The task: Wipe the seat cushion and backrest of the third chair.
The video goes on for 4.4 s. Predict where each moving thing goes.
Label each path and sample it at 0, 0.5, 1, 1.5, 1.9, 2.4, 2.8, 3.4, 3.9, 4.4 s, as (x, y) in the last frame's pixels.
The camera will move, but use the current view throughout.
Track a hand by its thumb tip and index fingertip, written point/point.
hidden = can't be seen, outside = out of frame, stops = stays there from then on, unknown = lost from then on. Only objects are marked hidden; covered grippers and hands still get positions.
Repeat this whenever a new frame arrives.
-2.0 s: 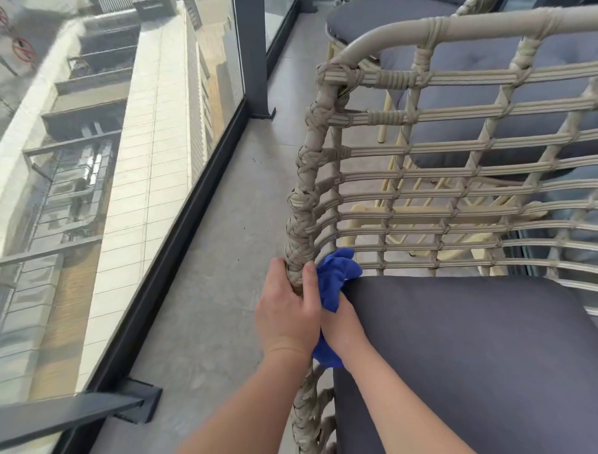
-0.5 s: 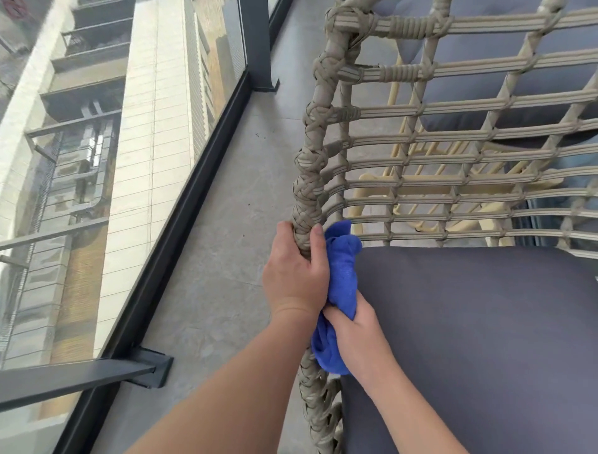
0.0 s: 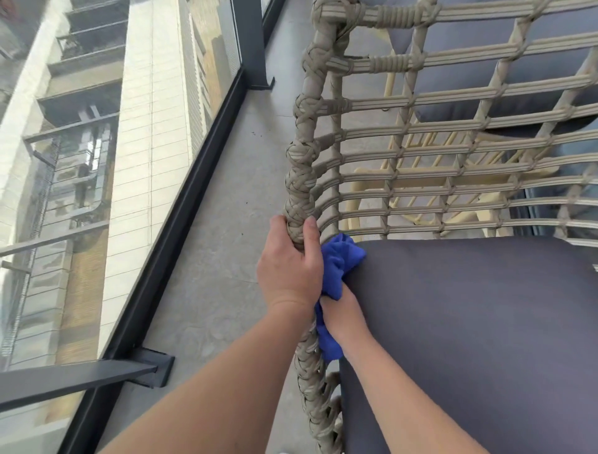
blue cleaning cloth: (336, 276) (334, 297) (338, 319) (336, 318) (339, 356) (336, 344) (337, 367) (342, 404) (353, 416) (339, 376)
left hand: (308, 219)/(299, 237) (308, 218)/(299, 237) (308, 217)/(297, 238) (313, 244)/(312, 268) (310, 246)/(311, 269) (311, 247)/(310, 273) (311, 246)/(310, 271) (315, 272)/(312, 285) (314, 275)/(312, 284) (316, 277)/(314, 281)
right hand: (321, 290)/(319, 285) (324, 318)/(319, 316) (330, 344)/(321, 327) (330, 340)/(318, 331) (335, 389)/(320, 379) (329, 366)/(319, 361) (335, 405)/(323, 386) (343, 433)/(329, 427) (354, 419)/(345, 402) (336, 395)/(323, 388)

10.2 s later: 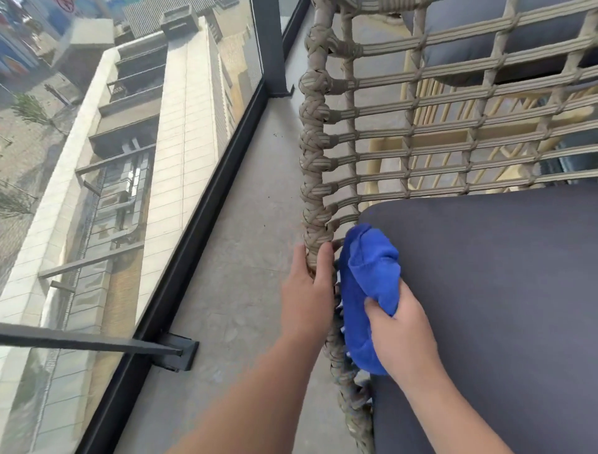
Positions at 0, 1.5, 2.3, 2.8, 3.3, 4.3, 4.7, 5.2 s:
blue cleaning cloth: (368, 286) (356, 252) (359, 357) (399, 332) (499, 329) (468, 353) (419, 345) (438, 274)
wicker chair with gray seat cushion: (481, 206) (481, 206) (481, 206) (481, 206) (493, 211) (462, 237) (426, 282) (410, 275)
left hand: (328, 244)/(328, 243) (327, 247)/(316, 247) (326, 246)/(316, 243) (327, 246)/(321, 253) (334, 252)/(322, 262) (319, 355)/(297, 342) outside (72, 95)/outside
right hand: (372, 296)/(363, 281) (357, 261)/(350, 249) (360, 392)/(349, 377) (420, 353)/(402, 330) (482, 387)/(506, 327) (484, 395)/(473, 371) (419, 364)/(413, 325) (428, 293)/(429, 255)

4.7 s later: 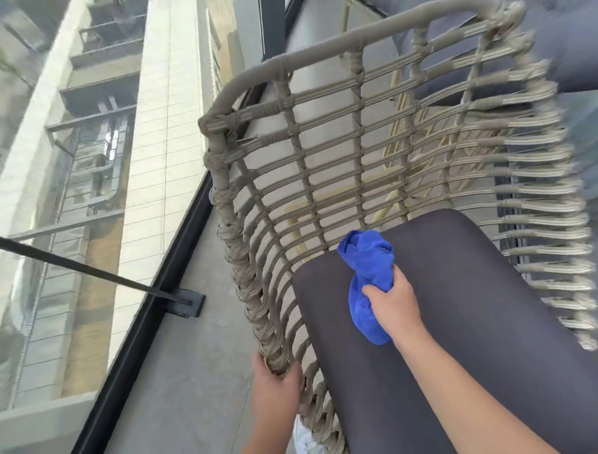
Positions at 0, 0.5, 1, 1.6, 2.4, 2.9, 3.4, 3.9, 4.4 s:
blue cleaning cloth: (369, 276) (378, 234) (413, 183) (463, 185) (435, 200) (386, 212) (331, 236) (305, 246) (411, 190)
wicker chair with gray seat cushion: (383, 248) (372, 243) stops
left hand: (302, 365)/(281, 353) (239, 152)/(204, 115) (385, 37)/(373, 7) (385, 35)/(356, 53) (388, 33)/(356, 53) (390, 32)/(359, 50) (391, 31)/(356, 48) (391, 30)/(354, 40) (393, 26)/(355, 41)
right hand: (368, 286)/(367, 266) (372, 243)/(375, 224) (403, 186)/(411, 175) (452, 183)/(472, 188) (411, 197)/(430, 199) (360, 216)/(382, 215) (308, 238)/(333, 238) (288, 252)/(303, 246) (403, 190)/(425, 193)

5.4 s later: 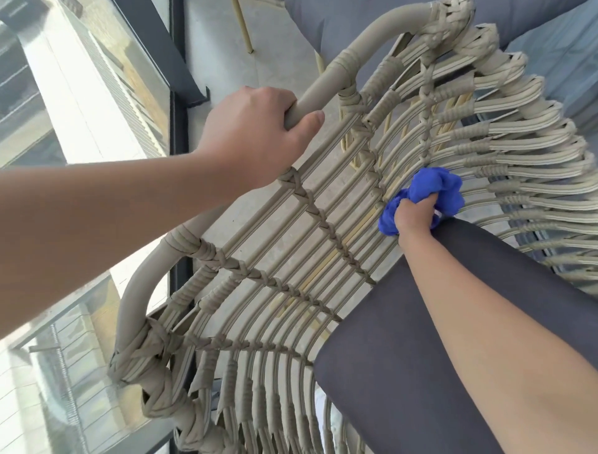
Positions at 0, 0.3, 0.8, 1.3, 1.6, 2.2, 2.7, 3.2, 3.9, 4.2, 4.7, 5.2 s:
blue cleaning cloth: (422, 195) (404, 213) (361, 258) (308, 316) (324, 307) (423, 178) (403, 194) (348, 256) (294, 317) (338, 291) (426, 162) (400, 185)
right hand: (406, 205)/(427, 185) (387, 228)/(405, 205) (344, 273)/(361, 252) (288, 333)/(306, 311) (314, 313)/(326, 289) (406, 182)/(423, 166) (380, 210)/(397, 187) (326, 268)/(351, 242) (275, 337)/(298, 298) (330, 305)/(339, 278) (401, 166)/(436, 151) (372, 203)/(404, 173)

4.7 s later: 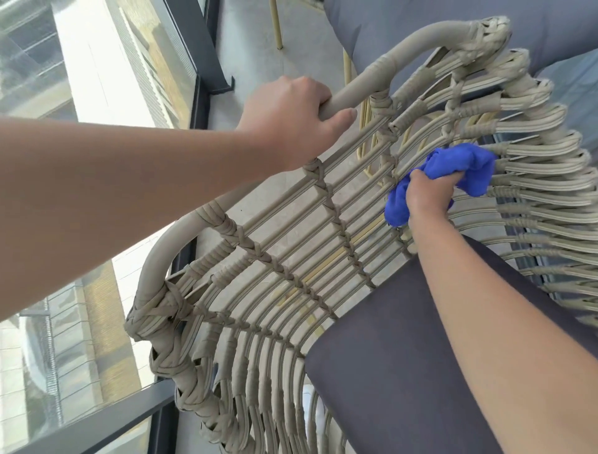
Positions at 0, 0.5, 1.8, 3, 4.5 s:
blue cleaning cloth: (442, 173) (414, 192) (292, 296) (425, 162) (303, 284)
right hand: (418, 174)/(453, 164) (385, 205)/(420, 181) (271, 315)/(299, 278) (396, 181)/(434, 150) (289, 300)/(307, 272)

